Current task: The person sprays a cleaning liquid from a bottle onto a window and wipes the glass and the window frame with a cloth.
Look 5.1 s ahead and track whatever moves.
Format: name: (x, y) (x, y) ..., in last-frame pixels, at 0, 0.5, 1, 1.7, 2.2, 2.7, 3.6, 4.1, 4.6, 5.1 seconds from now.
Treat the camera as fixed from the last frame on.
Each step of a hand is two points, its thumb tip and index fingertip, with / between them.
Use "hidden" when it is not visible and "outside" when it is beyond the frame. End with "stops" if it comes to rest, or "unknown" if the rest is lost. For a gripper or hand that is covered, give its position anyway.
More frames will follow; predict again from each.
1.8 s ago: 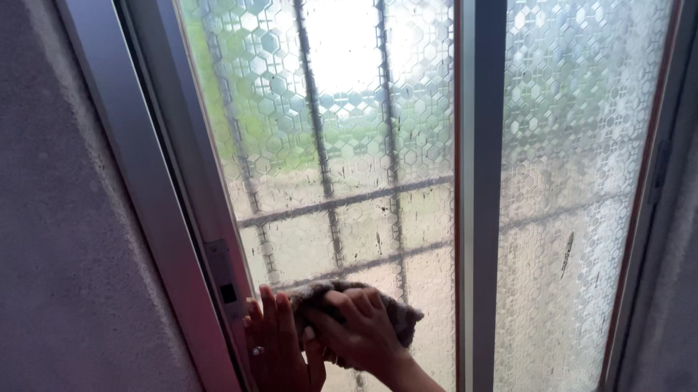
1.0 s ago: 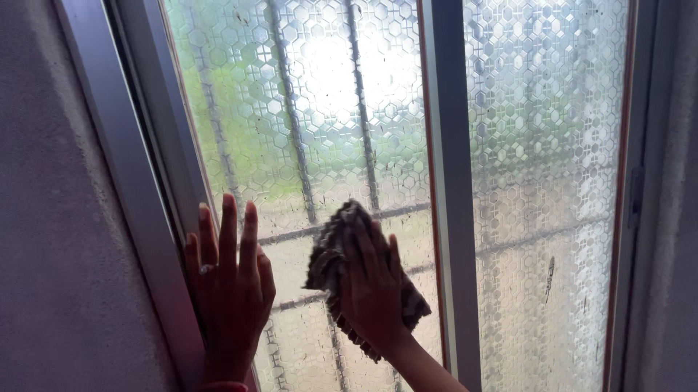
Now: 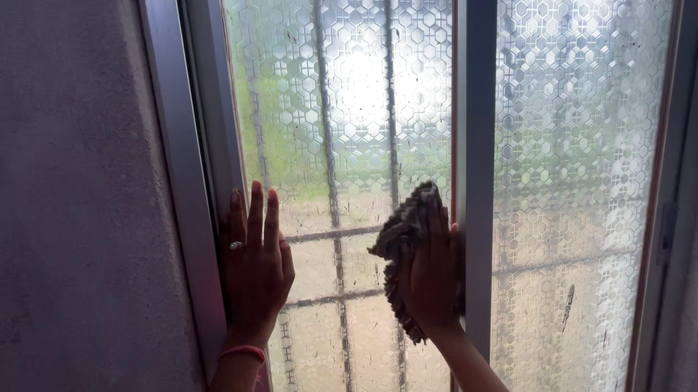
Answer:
dark ribbed cloth: (414, 259) (383, 266) (331, 234) (414, 205) (380, 225) (325, 219) (411, 179) (395, 177) (306, 204) (325, 148)
left hand: (276, 235)/(272, 190) (287, 238)/(259, 194) (299, 251)/(258, 198) (289, 203)/(255, 157) (294, 211)/(253, 164) (292, 217)/(247, 166) (291, 214)/(252, 168) (293, 214)/(252, 169) (287, 219)/(245, 168) (289, 214)/(249, 167)
right hand: (405, 243)/(413, 216) (358, 256)/(366, 218) (296, 233)/(281, 194) (400, 190)/(416, 151) (353, 217)/(359, 173) (284, 214)/(259, 182) (391, 151)/(395, 136) (371, 146)/(371, 131) (268, 200)/(252, 161) (292, 132)/(280, 91)

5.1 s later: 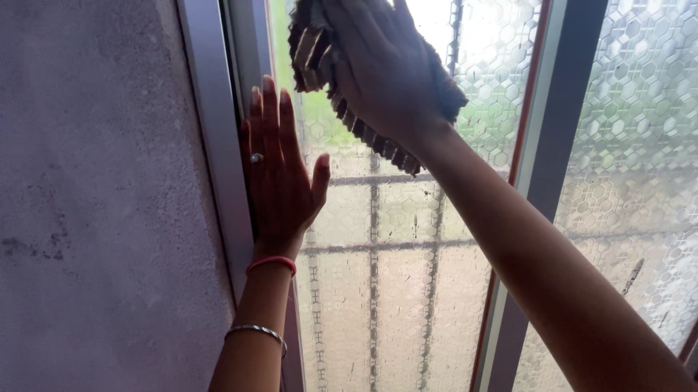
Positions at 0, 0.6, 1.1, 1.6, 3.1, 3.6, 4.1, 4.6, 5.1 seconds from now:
dark ribbed cloth: (373, 76) (442, 55) (338, 77) (370, 58) (382, 15) (352, 3) outside outside outside
left hand: (327, 152)/(286, 94) (326, 146)/(284, 91) (325, 149)/(277, 93) (288, 7)/outside (314, 9)/outside (314, 4)/outside (320, 15)/outside outside outside
right hand: (336, 54)/outside (412, 19)/outside (299, 64)/(285, 5) (324, 33)/outside outside outside outside outside outside

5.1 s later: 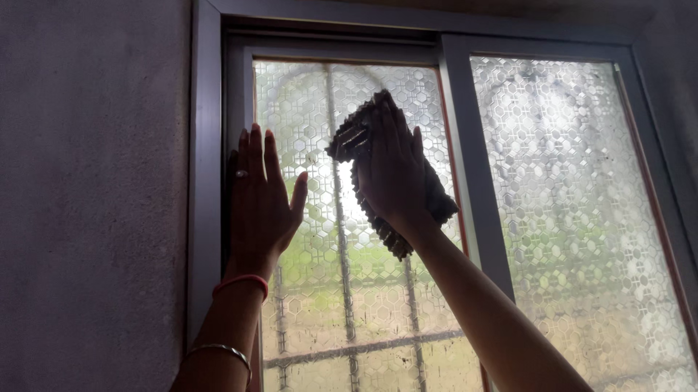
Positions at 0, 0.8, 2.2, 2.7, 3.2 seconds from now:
dark ribbed cloth: (389, 172) (346, 126) (416, 166) (419, 206) (409, 237)
left hand: (302, 173)/(265, 133) (309, 174)/(266, 133) (297, 199)/(261, 162) (297, 247)/(265, 208) (298, 281)/(268, 241)
right hand: (364, 148)/(376, 109) (310, 111)/(304, 79) (393, 143)/(424, 113) (396, 185)/(428, 153) (382, 216)/(410, 179)

